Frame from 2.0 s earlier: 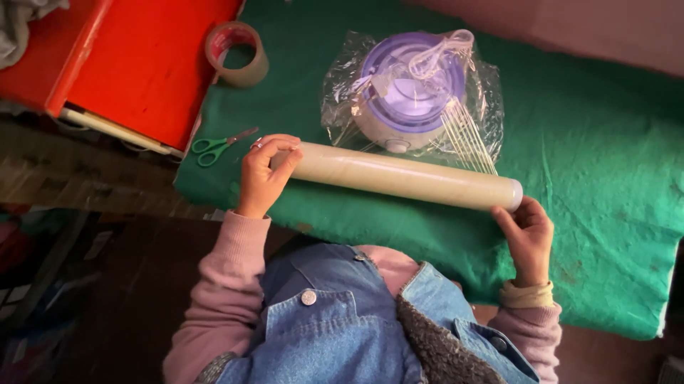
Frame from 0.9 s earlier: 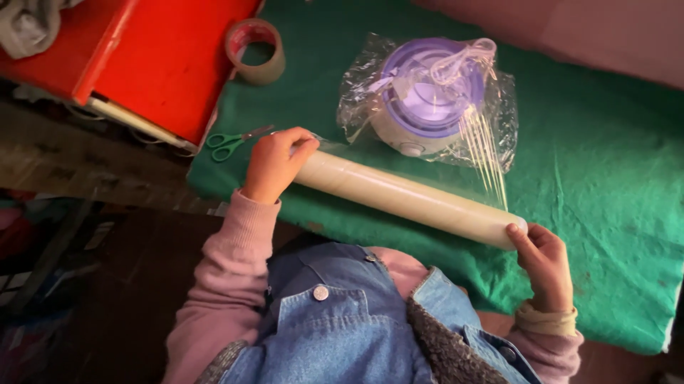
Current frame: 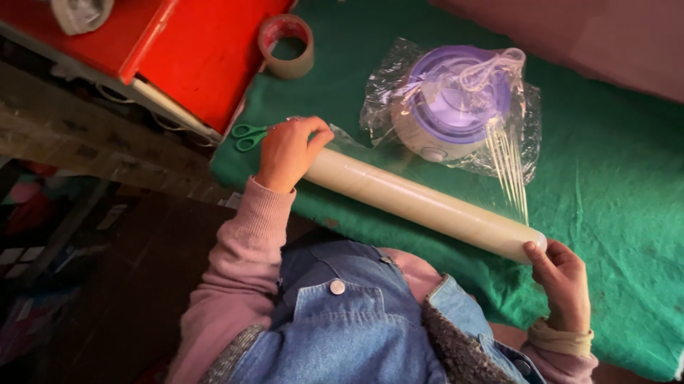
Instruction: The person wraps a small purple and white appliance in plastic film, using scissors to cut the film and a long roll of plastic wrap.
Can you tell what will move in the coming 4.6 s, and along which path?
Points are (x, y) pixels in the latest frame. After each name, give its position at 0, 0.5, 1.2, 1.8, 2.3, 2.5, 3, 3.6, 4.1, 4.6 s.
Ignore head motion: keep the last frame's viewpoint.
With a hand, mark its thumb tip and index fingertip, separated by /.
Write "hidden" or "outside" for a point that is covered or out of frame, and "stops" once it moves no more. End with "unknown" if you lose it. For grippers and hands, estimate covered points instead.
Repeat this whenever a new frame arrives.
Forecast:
green-handled scissors: (258, 133) (261, 129) (345, 168) (435, 198) (433, 226) (447, 247) (543, 247) (534, 242) (523, 234) (514, 229)
left hand: (330, 135)/(324, 133) (273, 140)/(259, 126) (355, 170)/(355, 161) (434, 202)/(432, 192) (428, 225)/(426, 216) (430, 234)/(432, 220) (434, 233)/(437, 219) (433, 233)/(436, 219) (433, 232)/(436, 220) (433, 238)/(434, 225)
right hand: (531, 245)/(527, 242) (529, 243)/(528, 241) (521, 249)/(552, 238) (500, 246)/(524, 226) (452, 236)/(438, 223) (454, 267)/(437, 237) (549, 269)/(545, 244) (540, 262)/(531, 244) (538, 255)/(527, 237) (526, 247)/(516, 230)

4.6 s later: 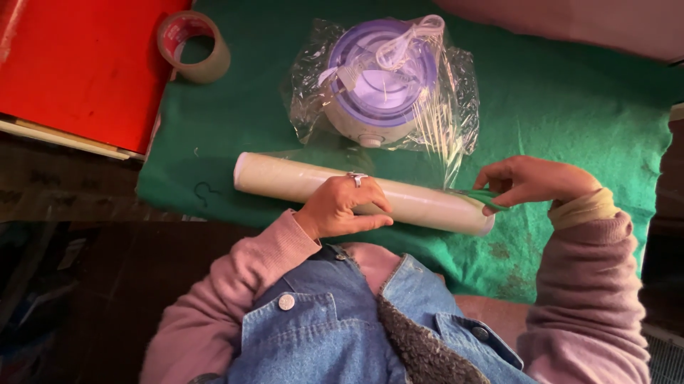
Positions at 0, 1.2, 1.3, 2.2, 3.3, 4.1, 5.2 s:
green-handled scissors: (473, 195) (416, 187) (409, 185) (345, 170) (335, 172) (336, 173) (303, 169)
sheet of clear plastic film: (387, 98) (387, 98) (387, 98) (387, 98) (387, 98) (385, 84) (379, 86)
left hand: (386, 223)/(385, 210) (385, 236)/(360, 231) (384, 237)/(356, 228) (386, 247)/(355, 230) (295, 166)/(288, 151) (292, 152)/(288, 149) (286, 142)/(286, 135)
right hand: (487, 212)/(477, 194) (428, 205)/(424, 186) (420, 205)/(415, 185) (377, 178)/(363, 163) (356, 191)/(359, 170) (357, 193)/(359, 171) (323, 187)/(328, 165)

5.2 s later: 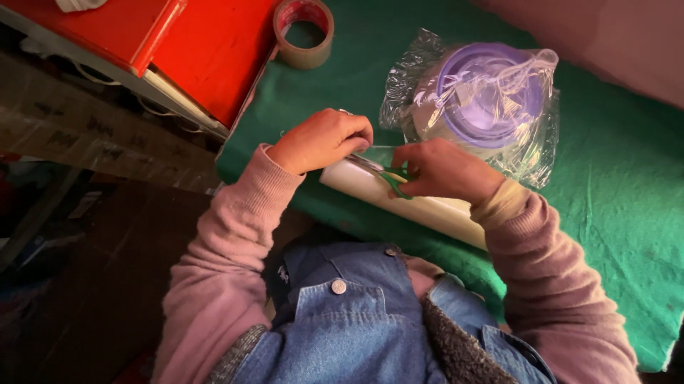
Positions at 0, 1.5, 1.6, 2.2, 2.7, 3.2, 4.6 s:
long roll of plastic wrap: (433, 209) (433, 209) (433, 209) (433, 209) (433, 209) (433, 226) outside
green-handled scissors: (385, 174) (564, 220) (562, 217) (565, 220) stops
left hand: (366, 145)/(366, 138) (364, 135)/(361, 136) (364, 132)/(363, 133) (369, 103)/(365, 99) (348, 72)/(349, 60) (385, 223)/(396, 175) (304, 98)/(246, 65)
right hand: (393, 195)/(400, 175) (553, 232)/(579, 231) (551, 231)/(569, 230) (516, 205)/(529, 191) (506, 225)/(516, 214) (498, 261)/(526, 226) (513, 229)/(564, 201)

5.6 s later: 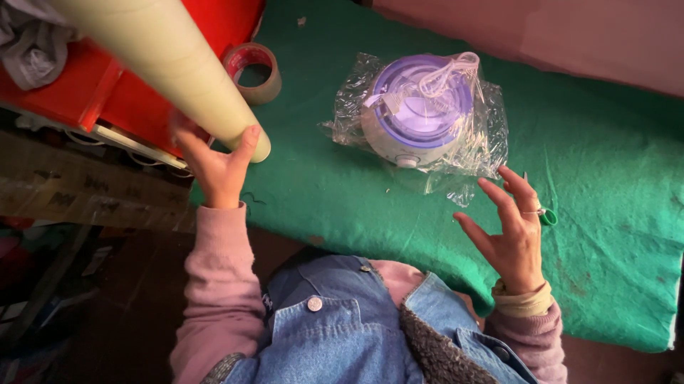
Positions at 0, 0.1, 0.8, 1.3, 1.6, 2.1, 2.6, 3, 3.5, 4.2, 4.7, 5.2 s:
left hand: (256, 131)/(192, 100) (258, 135)/(161, 124) (350, 152)/(319, 107) (344, 142)/(336, 119) (344, 141)/(339, 132) (341, 140)/(336, 140) (333, 134)/(330, 133) (342, 140)/(327, 125) (339, 140)/(327, 128) (334, 132)/(333, 130) (318, 135)/(313, 113) (401, 194)/(401, 167)
right hand: (458, 217)/(482, 182) (464, 214)/(490, 179) (464, 197)/(509, 163) (475, 198)/(508, 165) (476, 196)/(503, 174) (472, 188)/(481, 187) (472, 188)/(478, 186) (452, 196)/(479, 192) (442, 203)/(432, 183) (452, 187)/(435, 172) (500, 185)/(495, 180) (422, 185)/(455, 139)

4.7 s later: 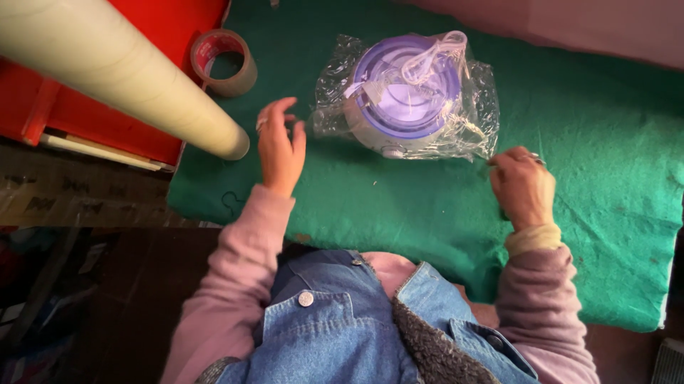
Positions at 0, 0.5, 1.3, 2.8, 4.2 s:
purple and white appliance: (403, 95) (403, 95) (403, 95) (403, 95) (400, 109)
sheet of clear plastic film: (408, 102) (409, 102) (409, 102) (409, 102) (439, 91)
left hand: (300, 124)/(293, 101) (390, 183)/(389, 155) (368, 178)/(368, 161) (398, 133)/(391, 83) (399, 59)/(383, 34)
right hand: (494, 168)/(488, 163) (412, 172)/(444, 123) (427, 69)/outside (548, 154)/(509, 149) (459, 144)/(443, 136)

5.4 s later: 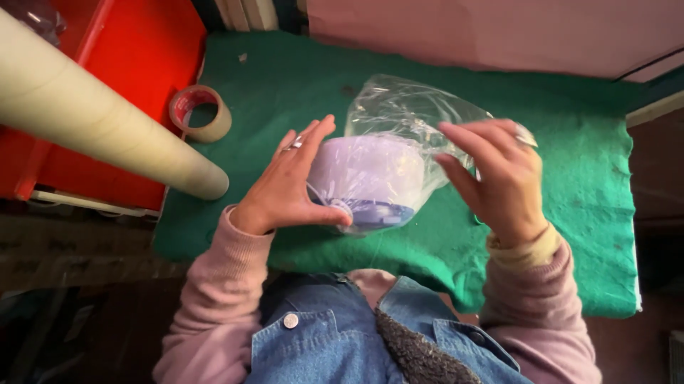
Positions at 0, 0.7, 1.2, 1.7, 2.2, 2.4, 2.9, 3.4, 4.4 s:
sheet of clear plastic film: (398, 144) (383, 155) (400, 162) (385, 169) (370, 175) (364, 174) (356, 167) (347, 177) (341, 174)
left hand: (347, 221)/(328, 119) (342, 218)/(322, 113) (375, 166)/(401, 158) (357, 171)/(347, 173) (319, 163)/(318, 151) (314, 170)/(310, 156) (323, 149)/(325, 142) (320, 147)/(334, 138) (326, 144)/(337, 132)
right hand: (442, 153)/(453, 125) (429, 151)/(427, 130) (432, 172)/(419, 166) (427, 180)/(421, 182) (429, 192)/(415, 190) (425, 200)/(411, 191) (416, 225)/(391, 204) (399, 176)/(353, 160) (374, 160)/(360, 154)

